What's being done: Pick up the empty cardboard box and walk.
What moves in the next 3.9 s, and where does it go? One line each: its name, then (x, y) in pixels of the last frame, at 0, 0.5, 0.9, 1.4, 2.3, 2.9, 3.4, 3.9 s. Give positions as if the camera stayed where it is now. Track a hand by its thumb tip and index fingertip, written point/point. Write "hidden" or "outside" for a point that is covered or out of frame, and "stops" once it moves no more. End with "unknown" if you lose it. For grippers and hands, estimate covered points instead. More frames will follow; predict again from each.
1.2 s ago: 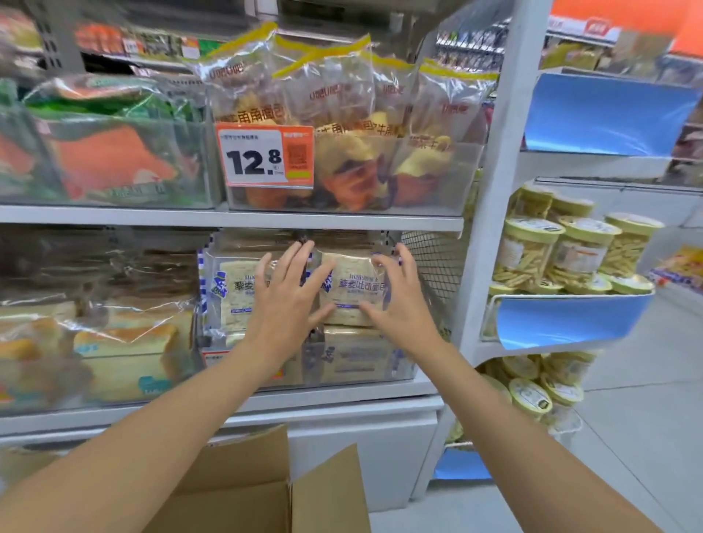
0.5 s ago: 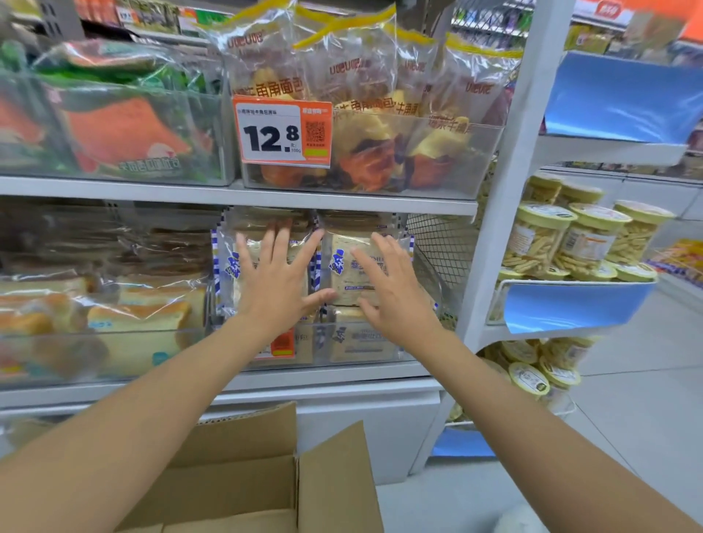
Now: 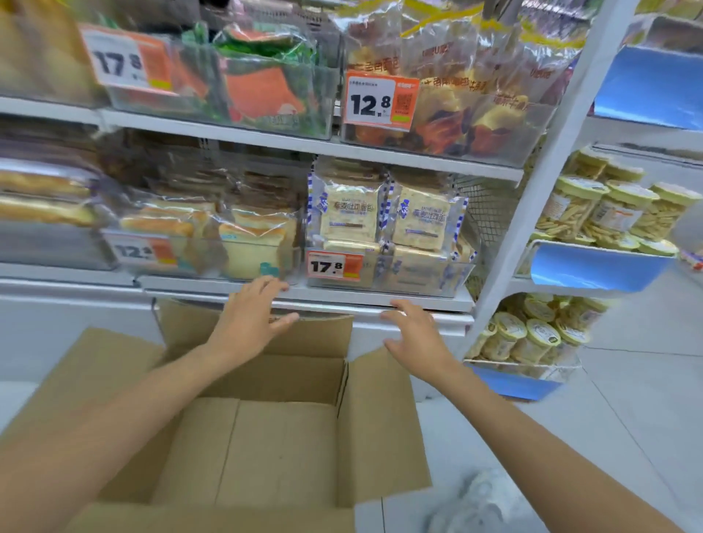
open brown cardboard box: (253, 429) (218, 463) (208, 466) (227, 460) (418, 421) outside hidden hidden
left hand: (296, 315)/(287, 289) (114, 419)/(44, 386) (87, 427)/(14, 413) (161, 437)/(137, 410) (311, 444)/(308, 388) outside outside unknown
right hand: (387, 337)/(380, 311) (390, 423)/(379, 389) (363, 417)/(359, 368) (350, 414)/(354, 406) (548, 454)/(538, 451) outside unknown

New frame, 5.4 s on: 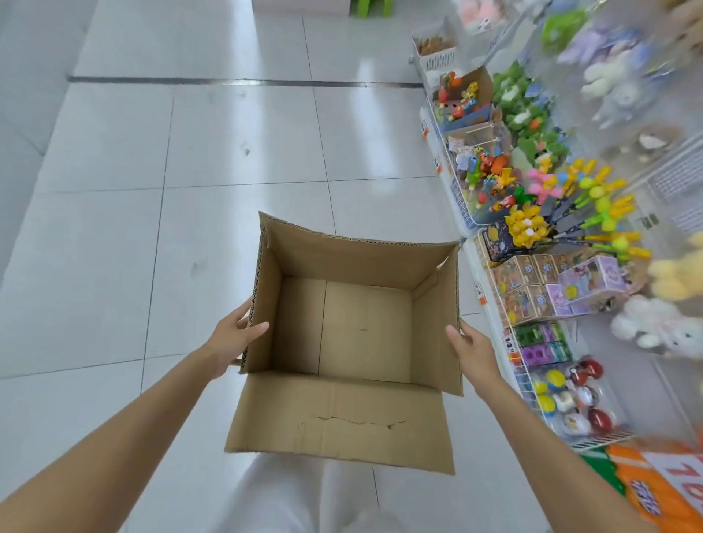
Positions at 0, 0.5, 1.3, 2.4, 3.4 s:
open brown cardboard box: (349, 339) (351, 149) (376, 16) (397, 64) (394, 98)
left hand: (268, 324)/(261, 296) (295, 128)/(289, 116) outside (392, 44)/(395, 50) (384, 77)/(389, 80)
right hand: (448, 329)/(459, 319) (422, 149)/(432, 154) (427, 28)/(434, 39) (414, 85)/(414, 86) (403, 117)/(404, 125)

